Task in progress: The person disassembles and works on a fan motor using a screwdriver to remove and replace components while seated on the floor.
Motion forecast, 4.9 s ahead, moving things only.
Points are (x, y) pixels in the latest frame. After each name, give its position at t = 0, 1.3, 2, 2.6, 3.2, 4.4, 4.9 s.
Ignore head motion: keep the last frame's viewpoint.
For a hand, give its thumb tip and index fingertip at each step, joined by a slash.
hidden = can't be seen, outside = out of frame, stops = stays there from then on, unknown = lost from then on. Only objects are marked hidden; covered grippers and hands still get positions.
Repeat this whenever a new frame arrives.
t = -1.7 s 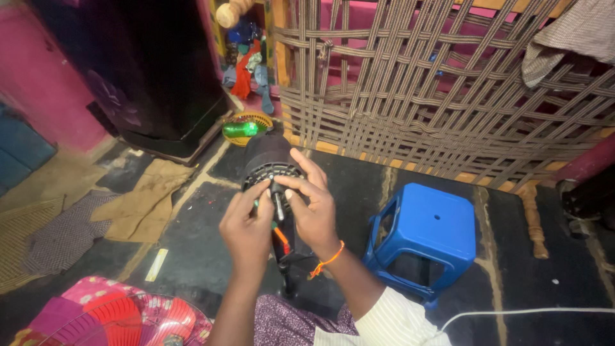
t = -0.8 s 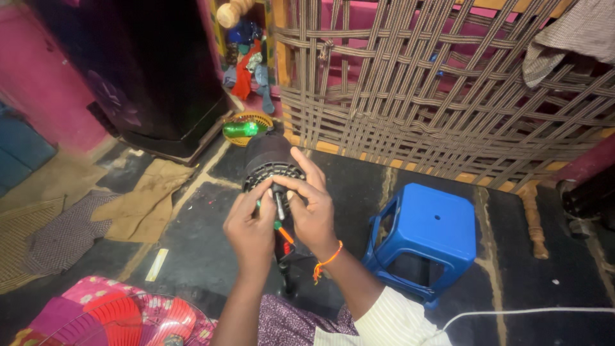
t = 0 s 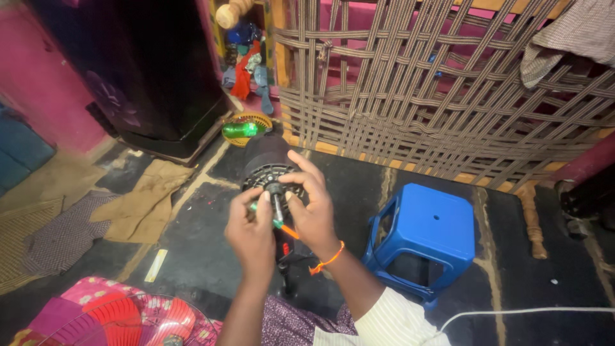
black fan motor on stand: (270, 166) (271, 171) (259, 176) (188, 209) (140, 229) (155, 217) (230, 194)
green and orange screwdriver: (279, 225) (332, 148) (267, 126) (196, 167) (153, 164) (180, 138) (255, 126)
left hand: (265, 198)/(262, 191) (217, 229)/(229, 206) (224, 214)/(225, 178) (107, 278)/(140, 219) (19, 314)/(58, 253) (56, 288)/(72, 247) (132, 249)/(154, 219)
right hand: (291, 197)/(284, 180) (327, 166)/(318, 162) (271, 137)/(271, 139) (197, 175)/(202, 164) (159, 176)/(157, 171) (180, 148)/(171, 158) (253, 134)/(243, 142)

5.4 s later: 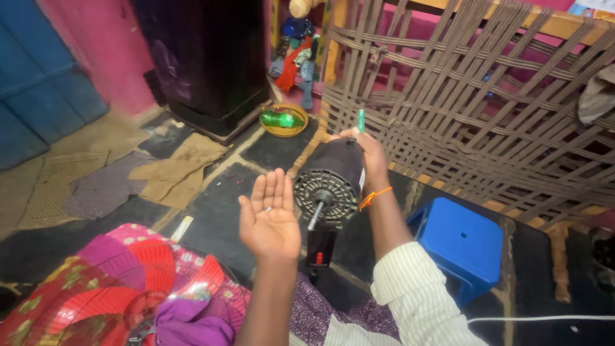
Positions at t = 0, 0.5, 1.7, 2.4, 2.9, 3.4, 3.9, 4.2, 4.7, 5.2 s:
black fan motor on stand: (331, 183) (342, 189) (343, 190) (343, 190) (343, 190) (343, 190) (343, 190) (343, 190) (343, 201) (352, 186)
green and orange screwdriver: (361, 124) (376, 131) (403, 139) (410, 153) (422, 164) (420, 176) (390, 225) (349, 255) (286, 230) (305, 222)
left hand: (239, 198)/(263, 179) (256, 196)/(276, 172) (176, 317)/(175, 315) (174, 322)/(172, 318) (229, 307)/(228, 301) (247, 296)/(244, 290) (329, 256)/(310, 228) (359, 248)/(352, 229) (276, 239)/(268, 229) (302, 230)/(293, 220)
right hand: (358, 131)/(343, 136) (373, 138)/(358, 140) (395, 138)/(385, 134) (402, 151)/(398, 133) (414, 160)/(411, 141) (409, 173)/(404, 159) (374, 210)/(384, 193) (340, 243)/(340, 201) (349, 181)/(344, 163) (360, 159)/(349, 154)

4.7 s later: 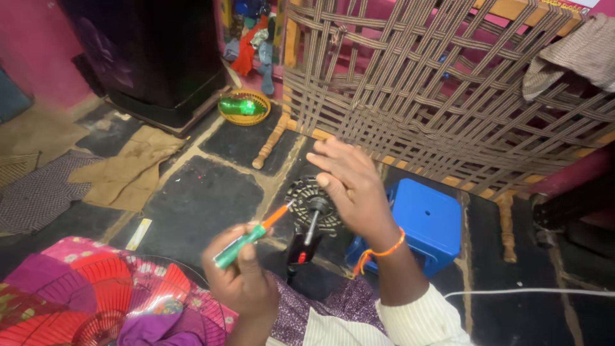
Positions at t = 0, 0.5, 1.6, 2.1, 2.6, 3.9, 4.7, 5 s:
black fan motor on stand: (316, 195) (324, 178) (332, 177) (326, 179) (323, 179) (324, 182) stops
green and orange screwdriver: (257, 233) (277, 221) (304, 212) (306, 200) (294, 211) (292, 199) (287, 207) (288, 204)
left hand: (247, 244)/(237, 234) (274, 230)/(263, 220) (310, 209)/(299, 206) (300, 224)/(305, 210) (300, 210)/(284, 219) (285, 214)/(282, 196) (299, 210)/(262, 235) (298, 210)/(268, 212)
right hand: (322, 175)/(315, 155) (332, 150)/(320, 144) (339, 148)/(327, 142) (332, 153)/(321, 145) (328, 155)/(320, 146) (305, 199)/(295, 192) (302, 208)/(296, 195) (304, 204)/(299, 193)

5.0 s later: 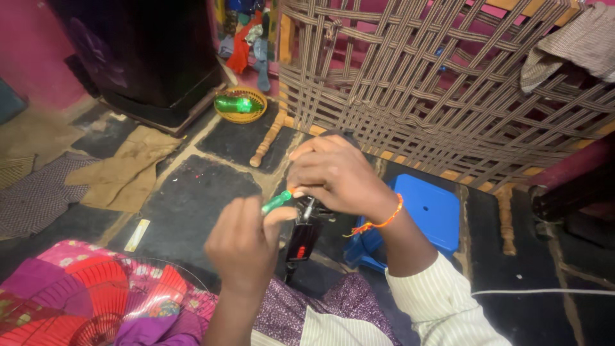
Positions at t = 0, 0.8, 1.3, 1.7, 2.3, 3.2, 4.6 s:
green and orange screwdriver: (281, 199) (274, 207) (278, 209) (279, 210) (281, 212) (281, 210) (274, 203)
left hand: (291, 205)/(261, 208) (254, 223)/(253, 217) (263, 225)/(260, 221) (261, 229)/(259, 223) (263, 229)/(260, 226) (278, 224)/(259, 225) (260, 212)/(247, 213)
right hand: (297, 199)/(292, 188) (314, 168)/(283, 157) (314, 168)/(283, 158) (315, 168)/(283, 159) (316, 170)/(283, 159) (303, 165)/(285, 149) (296, 192)/(290, 185)

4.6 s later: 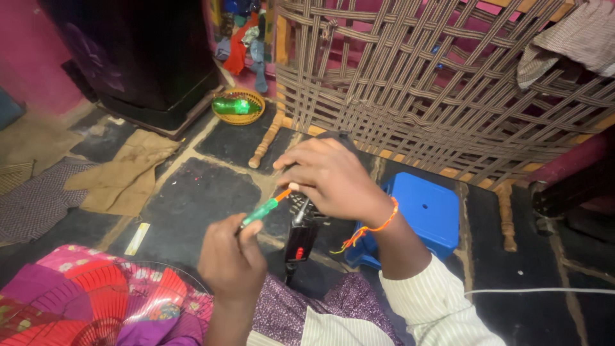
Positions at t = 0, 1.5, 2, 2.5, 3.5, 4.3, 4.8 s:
green and orange screwdriver: (268, 207) (277, 210) (275, 209) (280, 200) (277, 205) (264, 210) (272, 216)
left hand: (254, 216)/(241, 217) (271, 217)/(256, 234) (293, 218)/(249, 247) (264, 219)/(267, 200) (281, 211)/(248, 247) (257, 225)/(244, 214) (262, 238)/(250, 228)
right hand: (290, 195)/(284, 188) (294, 181)/(276, 168) (289, 204)/(281, 195) (291, 201)/(288, 193) (295, 187)/(281, 183) (297, 183)/(273, 170) (300, 177)/(274, 166)

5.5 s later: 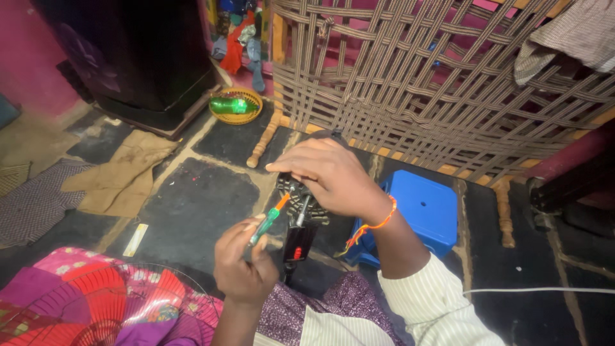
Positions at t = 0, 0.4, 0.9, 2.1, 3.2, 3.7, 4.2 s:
black fan motor on stand: (307, 185) (306, 185) (306, 185) (276, 182) (205, 198) (268, 169) (297, 173)
green and orange screwdriver: (272, 214) (273, 216) (257, 219) (208, 201) (115, 217) (203, 184) (240, 193)
left hand: (262, 236)/(249, 227) (267, 225)/(251, 231) (225, 235)/(232, 240) (195, 213)/(226, 200) (121, 229)/(154, 216) (191, 201)/(225, 172) (223, 208)/(248, 185)
right hand: (296, 178)/(270, 167) (295, 178)/(271, 167) (293, 175)/(275, 162) (297, 146)/(288, 140) (214, 160)/(214, 139) (292, 130)/(296, 107) (334, 126)/(320, 119)

